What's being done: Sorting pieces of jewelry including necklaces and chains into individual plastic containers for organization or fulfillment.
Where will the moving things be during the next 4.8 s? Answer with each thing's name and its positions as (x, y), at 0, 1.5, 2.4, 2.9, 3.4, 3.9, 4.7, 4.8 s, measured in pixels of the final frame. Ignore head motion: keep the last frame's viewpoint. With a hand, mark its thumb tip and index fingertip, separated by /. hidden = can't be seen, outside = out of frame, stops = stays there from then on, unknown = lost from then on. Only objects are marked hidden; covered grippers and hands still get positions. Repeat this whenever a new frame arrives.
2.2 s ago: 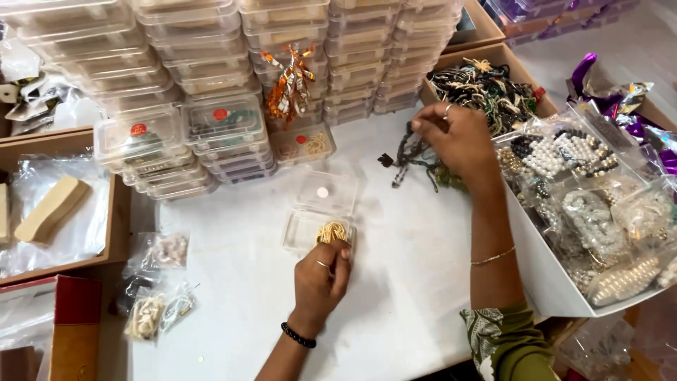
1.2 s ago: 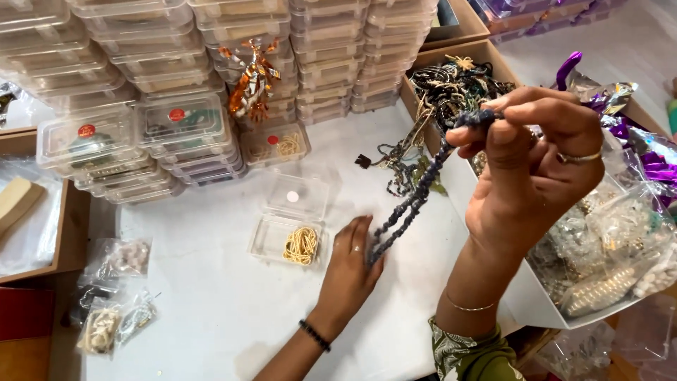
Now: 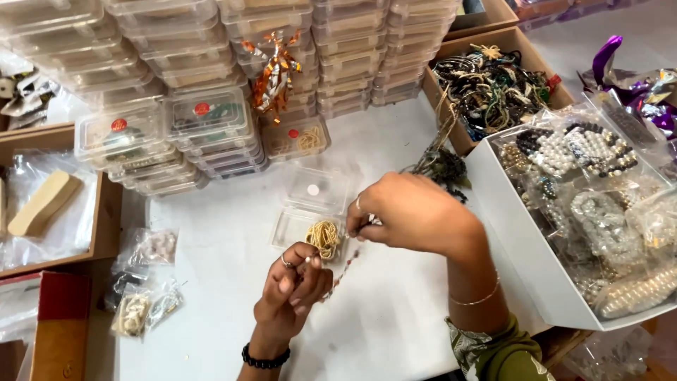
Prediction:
multicolored bead necklace with grey cord: (343, 270) (366, 229) (267, 267) (219, 291) (252, 260) (280, 261) (270, 251) (267, 252)
thin grey-green bead necklace: (421, 167) (421, 167) (421, 167) (421, 167) (404, 200) (385, 235) (376, 241) (375, 244)
left hand: (284, 275)/(313, 264) (176, 321)/(201, 270) (248, 269)/(256, 265) (173, 291)/(161, 293) (197, 256)/(200, 234) (235, 235)/(254, 219) (214, 228)/(227, 217) (216, 229)/(229, 220)
right hand: (365, 237)/(357, 229) (543, 175)/(558, 156) (272, 267)/(265, 246) (289, 287)/(291, 277) (342, 249)/(344, 247) (381, 205)/(371, 209) (340, 224)/(335, 218) (330, 231)/(324, 223)

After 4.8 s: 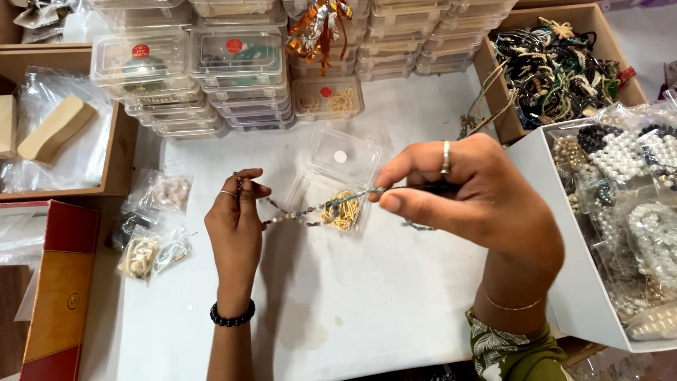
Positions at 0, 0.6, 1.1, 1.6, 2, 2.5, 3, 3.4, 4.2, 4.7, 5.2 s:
multicolored bead necklace with grey cord: (301, 213) (302, 207) (288, 200) (303, 200) (311, 205) (303, 237) (296, 254) (346, 233) (324, 238) (334, 232) (310, 223)
thin grey-green bead necklace: (419, 222) hidden hidden (416, 225) (421, 221) (427, 217) (424, 177) stops
left hand: (247, 180)/(259, 172) (273, 183)/(271, 189) (342, 215)/(331, 201) (318, 209)/(325, 193) (330, 215)/(327, 198) (284, 252)/(273, 234) (285, 263)/(283, 249) (342, 231)/(334, 214) (219, 200)/(272, 177) (312, 225)/(345, 228) (244, 195)/(270, 194)
right hand: (391, 200)/(382, 190) (374, 207)/(371, 190) (367, 206)/(361, 189) (373, 192)/(369, 177) (358, 196)/(355, 177) (380, 161)/(383, 148) (515, 79)/(513, 71) (333, 272)/(339, 240) (403, 249)/(400, 234) (357, 216)/(354, 203) (386, 212)/(382, 204)

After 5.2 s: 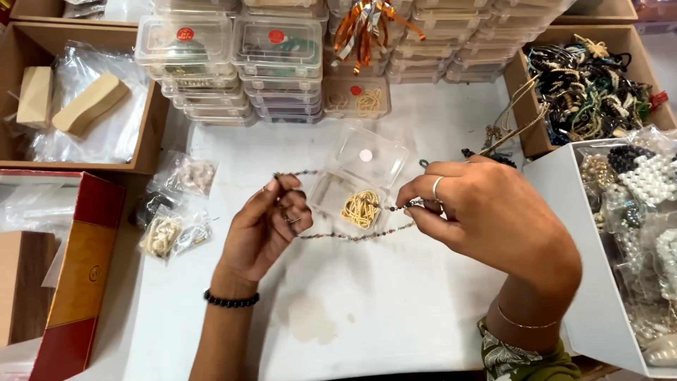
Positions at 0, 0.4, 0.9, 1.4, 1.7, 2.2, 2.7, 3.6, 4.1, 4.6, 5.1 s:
multicolored bead necklace with grey cord: (333, 217) (329, 221) (348, 242) (304, 209) (345, 230) (314, 193) (346, 243) (346, 219) (337, 205) (324, 188) (330, 183)
left hand: (269, 184)/(294, 186) (288, 189)/(314, 184) (302, 229)/(359, 270) (198, 200)/(296, 159) (317, 220)/(360, 240) (273, 208)/(317, 177) (300, 230)/(356, 262) (348, 228)/(355, 229) (346, 223)/(347, 211) (332, 204)/(334, 190) (340, 187)/(328, 175)
right hand: (413, 213)/(408, 205) (389, 242)/(381, 228) (363, 193)/(357, 184) (362, 236)/(346, 218) (372, 221)/(353, 225) (368, 245)/(361, 234) (378, 228)/(375, 218) (356, 221)/(354, 202) (377, 223)/(353, 165) (344, 207)/(341, 173) (347, 190)/(347, 170)

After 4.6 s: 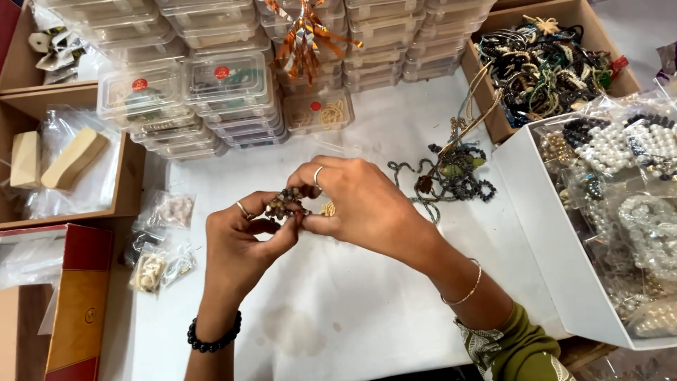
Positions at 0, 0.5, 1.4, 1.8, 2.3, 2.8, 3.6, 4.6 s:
small clear plastic box with hinged lid: (320, 201) (320, 201) (320, 201) (320, 201) (320, 201) (317, 204) (321, 226) (321, 222)
coiled cream bead necklace: (329, 210) (329, 210) (329, 210) (329, 210) (329, 210) (329, 210) (334, 225) (335, 222)
multicolored bead necklace with grey cord: (284, 204) (290, 198) (302, 202) (299, 210) (301, 211) (296, 208) (307, 226) (308, 223)
left hand: (295, 218)/(296, 205) (301, 200)/(286, 191) (298, 197)/(294, 194) (294, 204)/(289, 202) (291, 197)/(292, 199) (308, 239)/(276, 166) (302, 262)/(307, 205) (300, 252)/(306, 202)
right hand: (303, 220)/(296, 188) (308, 203)/(306, 184) (348, 203)/(344, 155) (353, 203)/(349, 155) (355, 205)/(349, 159) (349, 184)/(357, 121) (348, 256)/(335, 233) (347, 243)/(336, 227)

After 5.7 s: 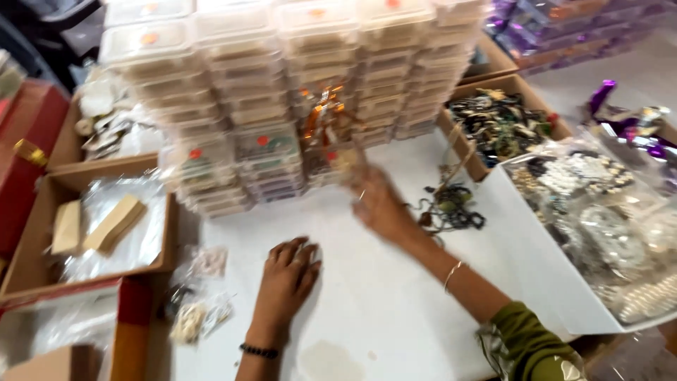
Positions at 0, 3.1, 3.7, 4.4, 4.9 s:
thin cream bead strand: hidden (349, 216) (332, 233) (316, 247) (301, 229)
left hand: (316, 267)/(314, 248) (342, 242)/(343, 235) (296, 245)/(295, 238) (274, 234)/(289, 231) (244, 236)/(286, 217)

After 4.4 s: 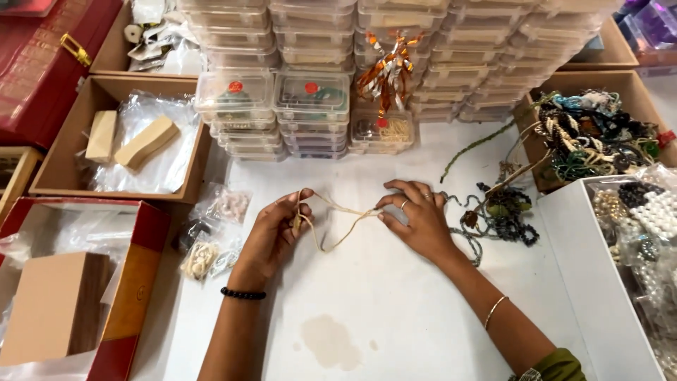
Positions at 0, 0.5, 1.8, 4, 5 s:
thin cream bead strand: (333, 220) (322, 199) (366, 210) (357, 208) (348, 248)
left hand: (293, 197)/(308, 197) (262, 193)/(309, 183) (310, 221)/(313, 206) (316, 216)/(313, 211) (339, 231)/(360, 238)
right hand: (381, 218)/(382, 208) (418, 188)/(416, 189) (424, 190)/(419, 185) (465, 360)/(468, 345) (375, 227)/(372, 223)

